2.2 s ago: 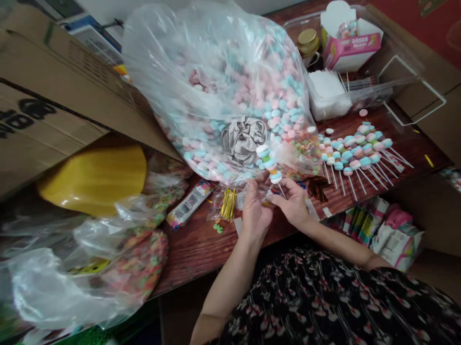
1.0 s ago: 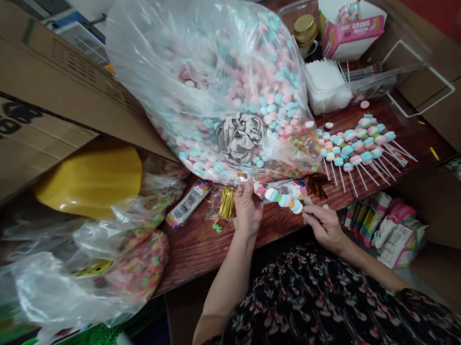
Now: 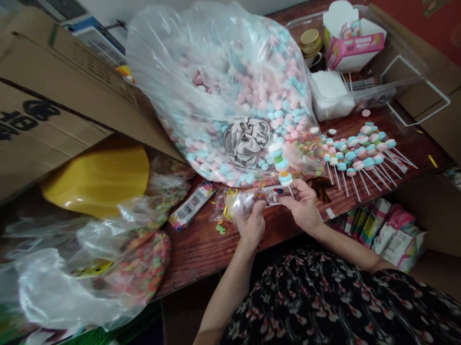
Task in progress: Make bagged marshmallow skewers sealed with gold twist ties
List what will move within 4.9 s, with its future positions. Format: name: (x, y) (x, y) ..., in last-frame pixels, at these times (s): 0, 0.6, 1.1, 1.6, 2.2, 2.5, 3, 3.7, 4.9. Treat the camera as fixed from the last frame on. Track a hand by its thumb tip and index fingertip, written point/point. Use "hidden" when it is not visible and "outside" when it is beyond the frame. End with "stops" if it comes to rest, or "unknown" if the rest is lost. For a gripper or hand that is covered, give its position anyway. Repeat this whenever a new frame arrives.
pastel marshmallow skewer: (282, 167) (291, 164) (308, 168) (298, 200) (302, 204) (294, 200) (294, 200) (291, 200) (274, 198)
clear printed candy sleeve: (254, 200) (258, 196) (249, 191) (252, 193) (250, 192) (247, 193) (246, 193) (251, 194) (245, 193)
left hand: (260, 197)/(256, 196) (263, 195)/(257, 193) (248, 187)/(250, 191) (252, 187)/(256, 191) (251, 186)/(254, 187) (250, 188)/(253, 191) (243, 189)/(246, 191) (252, 189)/(255, 196) (259, 191)/(266, 191)
right hand: (277, 197)/(288, 196) (281, 192)/(289, 192) (308, 191)/(305, 195) (318, 214)/(309, 206) (319, 210)/(312, 206) (312, 207)/(304, 202) (313, 209)/(308, 209) (312, 210)/(304, 203) (298, 209)/(286, 202)

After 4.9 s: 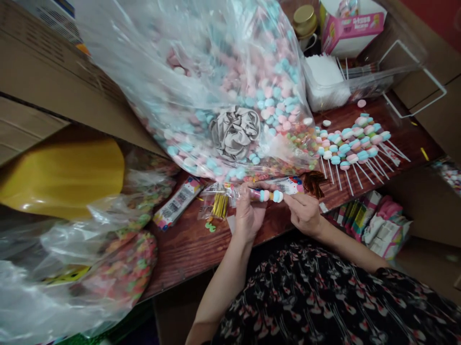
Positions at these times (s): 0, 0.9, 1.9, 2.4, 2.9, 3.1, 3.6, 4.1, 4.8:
pastel marshmallow skewer: (265, 196) (256, 205) (261, 200) (256, 205) (259, 195) (258, 197) (256, 204) (257, 205) (263, 199)
clear printed candy sleeve: (232, 192) (223, 194) (227, 192) (223, 195) (224, 188) (225, 190) (229, 192) (234, 189) (236, 190)
left hand: (248, 189)/(256, 188) (241, 195)/(247, 202) (229, 185)/(255, 196) (249, 201)/(252, 210) (239, 190)/(241, 181) (236, 182)/(243, 189) (232, 184)/(245, 188) (233, 182)/(248, 191) (227, 183)/(247, 186)
right hand: (290, 205)/(278, 198) (274, 214)/(272, 222) (282, 208)/(278, 212) (276, 214)/(275, 220) (283, 203)/(275, 200) (280, 204)/(274, 206) (277, 216)/(276, 223) (278, 220)/(272, 215) (289, 207)/(282, 205)

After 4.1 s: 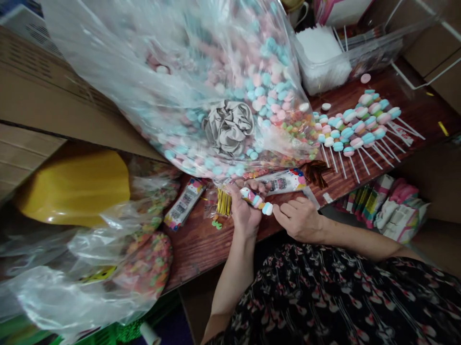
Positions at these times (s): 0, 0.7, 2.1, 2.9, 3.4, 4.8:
pastel marshmallow skewer: (256, 201) (262, 194) (255, 191) (254, 194) (253, 196) (266, 184)
clear printed candy sleeve: (231, 188) (234, 188) (237, 189) (238, 192) (237, 194) (252, 183)
left hand: (229, 181)/(246, 188) (224, 182)/(245, 183) (241, 191)/(261, 187) (226, 181)/(243, 189) (222, 184)/(245, 191) (264, 200)/(272, 193)
right hand: (279, 215)/(273, 210) (290, 201)/(283, 199) (278, 199)/(272, 201) (282, 196)/(276, 197) (279, 205)/(272, 205) (294, 187)/(285, 188)

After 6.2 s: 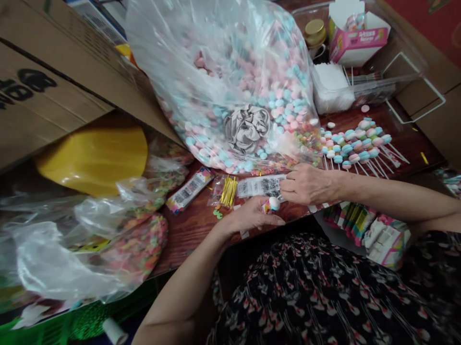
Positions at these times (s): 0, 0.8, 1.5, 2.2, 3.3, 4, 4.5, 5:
pastel marshmallow skewer: (271, 205) (267, 209) (266, 205) (249, 200) (253, 207) (259, 207) (249, 205) (246, 218)
clear printed candy sleeve: (266, 207) (264, 209) (262, 206) (242, 198) (245, 205) (257, 207) (248, 206) (246, 220)
left hand: (284, 224)/(271, 217) (280, 217)/(275, 213) (270, 213)/(272, 210) (255, 209)/(256, 214) (258, 217)/(257, 206) (262, 213)/(261, 211) (255, 210)/(262, 211) (237, 202)/(246, 187)
right hand: (287, 193)/(290, 195) (280, 203)/(282, 205) (284, 200)/(281, 200) (272, 210)/(273, 213) (271, 210)/(262, 205) (271, 205)/(271, 206) (268, 193)/(270, 197) (249, 200)/(250, 201)

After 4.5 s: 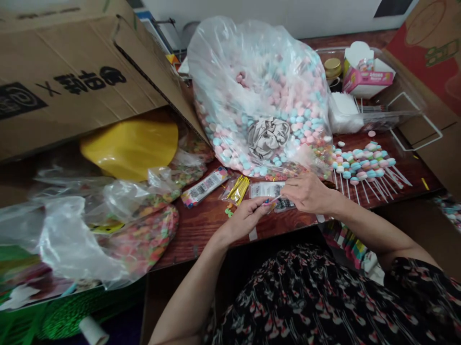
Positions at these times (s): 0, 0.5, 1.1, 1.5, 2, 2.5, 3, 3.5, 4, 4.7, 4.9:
pastel marshmallow skewer: (268, 203) (263, 215) (257, 236) (272, 225) (289, 214) (286, 209) (277, 209) (274, 213) (278, 215) (283, 202) (277, 203)
clear printed candy sleeve: (267, 204) (263, 217) (256, 239) (272, 228) (288, 216) (285, 212) (276, 213) (273, 216) (277, 218) (283, 204) (277, 205)
gold twist tie: hidden hidden hidden hidden hidden hidden (320, 181) (317, 183) (320, 178) (285, 193) (283, 196)
left hand: (275, 207)/(278, 211) (259, 198)/(264, 188) (272, 219)/(267, 229) (281, 220)/(283, 219) (297, 202)/(296, 205) (294, 195)/(293, 199) (284, 194)/(284, 199) (282, 197)/(282, 201) (288, 200)/(287, 203) (285, 198)/(288, 201) (279, 194)/(282, 199)
right hand: (287, 194)/(287, 199) (269, 198)/(269, 200) (274, 218)/(263, 218) (284, 215)/(287, 219) (335, 192)/(334, 193) (315, 185)/(315, 188) (326, 174)/(325, 181) (319, 184)/(316, 187) (322, 180)/(318, 183) (289, 197)/(286, 197) (291, 197)/(289, 197)

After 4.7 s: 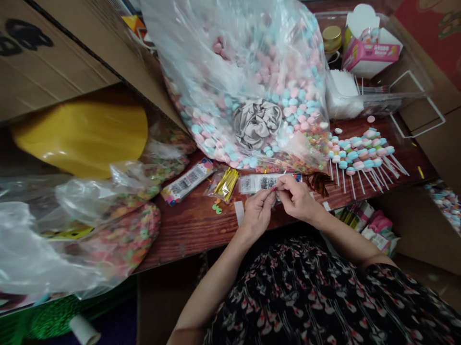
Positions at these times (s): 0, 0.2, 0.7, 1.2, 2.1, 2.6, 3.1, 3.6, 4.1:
pastel marshmallow skewer: (274, 198) (267, 200) (270, 203) (273, 211) (262, 237) (265, 218) (242, 203) (231, 263) hidden
clear printed candy sleeve: (274, 200) (267, 202) (269, 206) (272, 214) (259, 237) (263, 218) (241, 201) (227, 266) hidden
gold twist tie: (276, 189) (273, 192) (276, 194) (277, 195) (284, 230) (268, 224) (252, 218) (263, 244) hidden
left hand: (276, 194)/(279, 197) (269, 190)/(273, 195) (274, 190)/(275, 194) (277, 196)/(276, 206) (284, 240)/(282, 242) (272, 232)/(264, 225) unknown
right hand: (280, 193)/(277, 193) (282, 193)/(279, 193) (282, 197)/(283, 202) (280, 197)/(278, 203) (292, 236)/(287, 233) (276, 223)/(278, 221) (260, 219)/(257, 220) (271, 248)/(271, 241) (273, 228)/(277, 225)

